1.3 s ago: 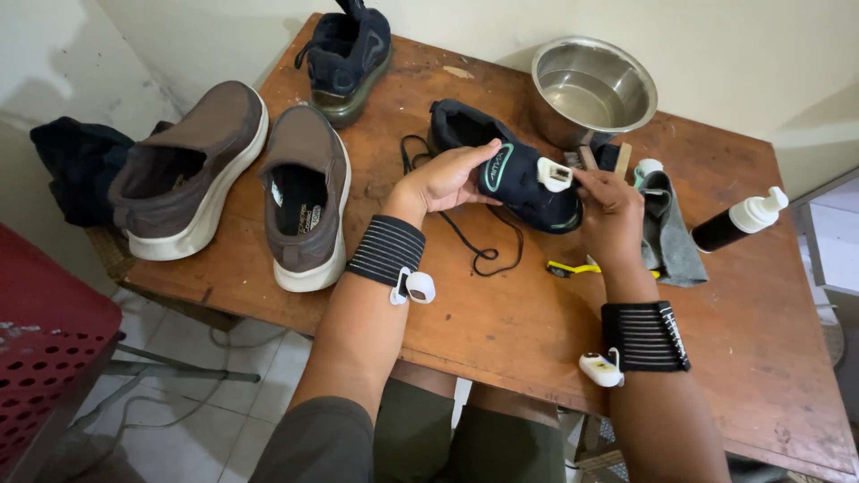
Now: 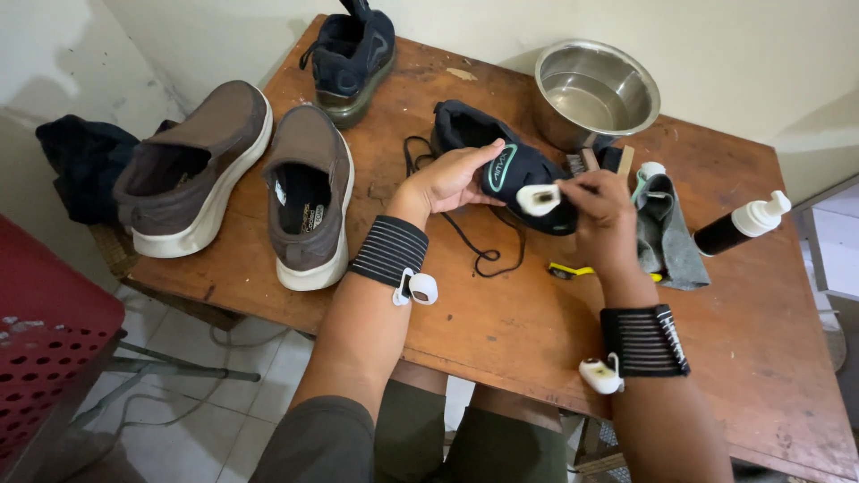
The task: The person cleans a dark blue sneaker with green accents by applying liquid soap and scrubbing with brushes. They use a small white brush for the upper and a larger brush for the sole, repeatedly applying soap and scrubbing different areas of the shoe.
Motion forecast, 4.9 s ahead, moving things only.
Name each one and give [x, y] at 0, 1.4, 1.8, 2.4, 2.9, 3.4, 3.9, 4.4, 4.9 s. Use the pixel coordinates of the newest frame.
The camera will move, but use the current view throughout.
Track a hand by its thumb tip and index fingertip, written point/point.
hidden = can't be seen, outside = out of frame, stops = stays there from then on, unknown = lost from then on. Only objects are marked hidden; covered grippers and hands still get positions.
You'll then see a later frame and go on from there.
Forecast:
small white brush with black handle: [557, 196] [556, 170] [551, 172] [559, 154] [557, 158] [556, 155] [555, 158] [551, 164] [545, 165]
right hand: [579, 189]/[558, 184] [582, 179]/[561, 164] [566, 168]/[551, 159] [576, 154]/[566, 144] [586, 155]/[566, 147] [576, 153]/[567, 144] [576, 158]/[564, 150] [567, 161]/[558, 155] [561, 165]/[553, 157]

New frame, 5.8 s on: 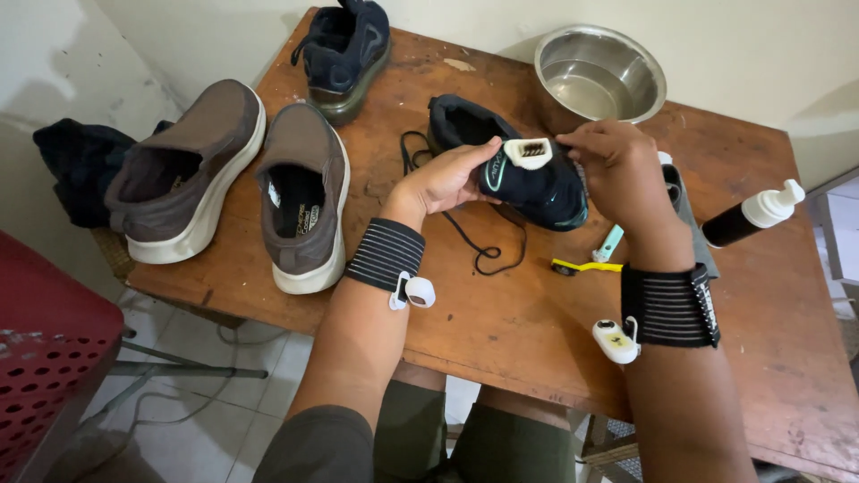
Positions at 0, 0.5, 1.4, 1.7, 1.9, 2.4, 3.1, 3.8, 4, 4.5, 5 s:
small white brush with black handle: [550, 150] [556, 142] [536, 164] [551, 150] [526, 180] [527, 180] [544, 158] [555, 151] [530, 183] stops
right hand: [571, 151]/[559, 143] [577, 147]/[565, 138] [557, 162]/[547, 154] [572, 151]/[559, 144] [545, 171]/[535, 165] [554, 167]/[537, 163] [566, 157]/[553, 149] [577, 154]/[565, 146] [550, 177]/[537, 169] [550, 180]/[535, 169] [545, 174]/[533, 169]

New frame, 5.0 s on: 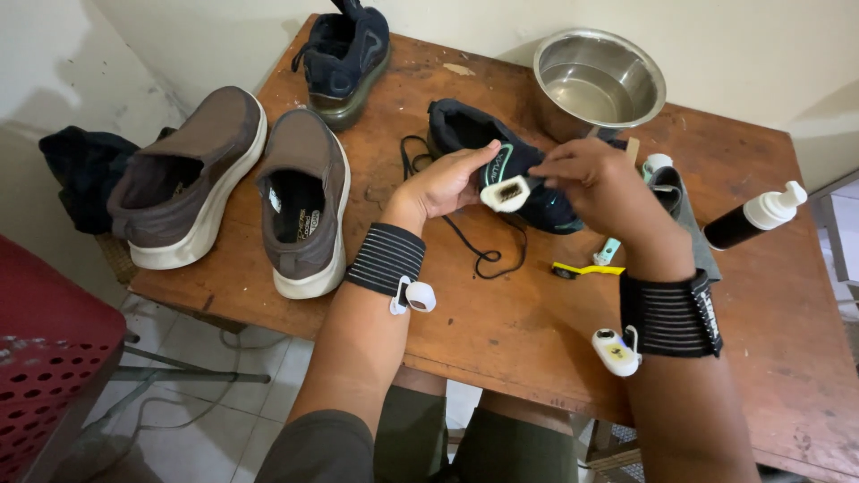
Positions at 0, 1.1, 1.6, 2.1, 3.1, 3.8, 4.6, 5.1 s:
small white brush with black handle: [526, 186] [542, 192] [536, 197] [584, 168] [563, 171] [576, 174] [571, 171] [558, 165]
right hand: [543, 177]/[531, 172] [556, 184]/[544, 175] [558, 185]/[537, 182] [609, 170]/[593, 155] [577, 179]/[564, 161] [593, 187]/[573, 173] [588, 187]/[567, 172] [571, 173]/[557, 153]

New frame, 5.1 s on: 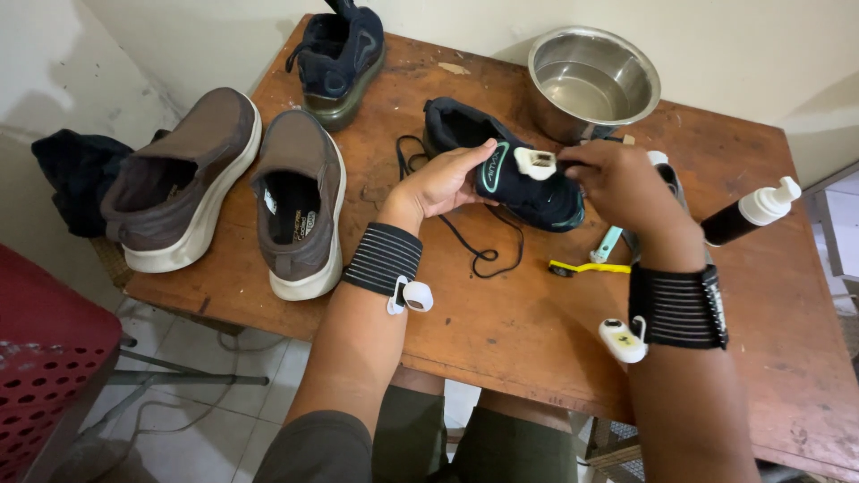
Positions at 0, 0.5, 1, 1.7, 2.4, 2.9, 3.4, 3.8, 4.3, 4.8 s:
small white brush with black handle: [554, 164] [574, 175] [556, 165] [532, 174] [545, 157] [542, 149] [538, 159] [529, 177] [526, 181] [530, 174]
right hand: [568, 171]/[553, 151] [588, 187]/[569, 173] [567, 175]/[555, 158] [550, 175]/[536, 161] [567, 153]/[550, 155] [567, 146]/[549, 143] [570, 151]/[550, 160] [558, 163]/[541, 168] [561, 165]/[537, 172] [555, 157]/[537, 165]

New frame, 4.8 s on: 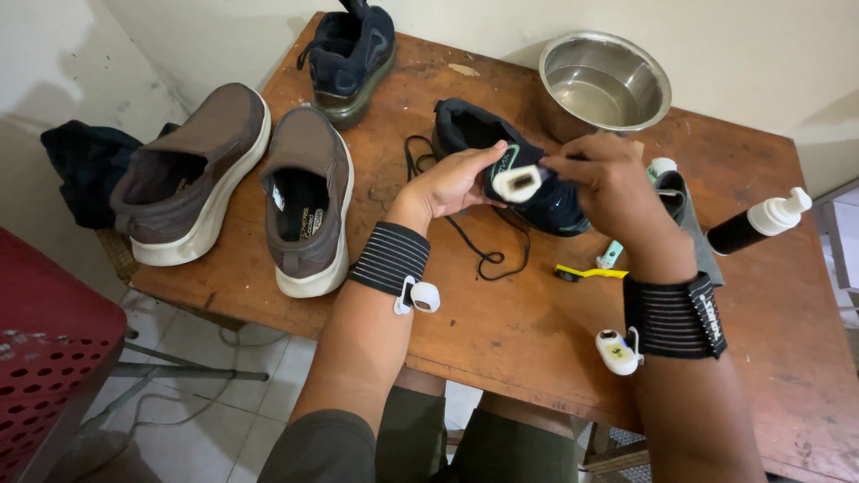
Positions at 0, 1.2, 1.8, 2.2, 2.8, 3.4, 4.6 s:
small white brush with black handle: [538, 177] [567, 191] [576, 159] [578, 160] [576, 161] [586, 159] [585, 158]
left hand: [509, 144]/[521, 162] [506, 143]/[525, 172] [510, 144]/[523, 164] [511, 143]/[522, 161] [507, 136]/[528, 163] [459, 105]/[458, 107] [507, 151]/[497, 107]
right hand: [565, 161]/[546, 169] [589, 176]/[564, 180] [594, 158]/[585, 155] [597, 163]/[587, 157] [581, 157]/[572, 169] [553, 210]/[577, 181] [561, 202]/[577, 182]

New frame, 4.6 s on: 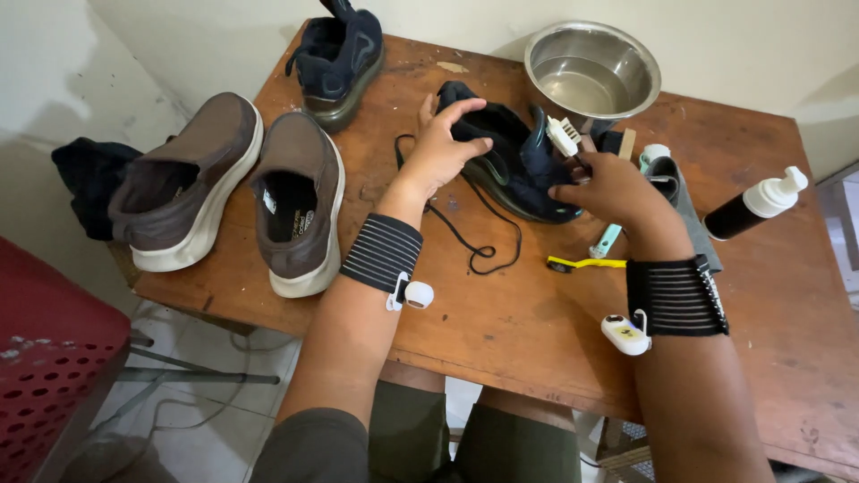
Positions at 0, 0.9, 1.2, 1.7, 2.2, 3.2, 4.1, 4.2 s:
dark blue sneaker with green accents: [511, 157] [518, 160] [521, 161] [504, 173] stops
small white brush with black handle: [574, 149] [614, 135] [624, 134] [624, 143] [562, 171] [611, 226] stops
left hand: [495, 145]/[483, 102] [543, 174]/[517, 176] [540, 155]/[502, 166] [536, 137]/[499, 139] [529, 142]/[498, 152] [519, 133]/[483, 151] stops
right hand: [552, 194]/[568, 173] [597, 148]/[620, 176] [620, 153]/[612, 156] [619, 160]/[631, 183] [589, 177]/[597, 189] [633, 200]/[634, 221] [745, 173]/[814, 146] [737, 183]/[811, 155]

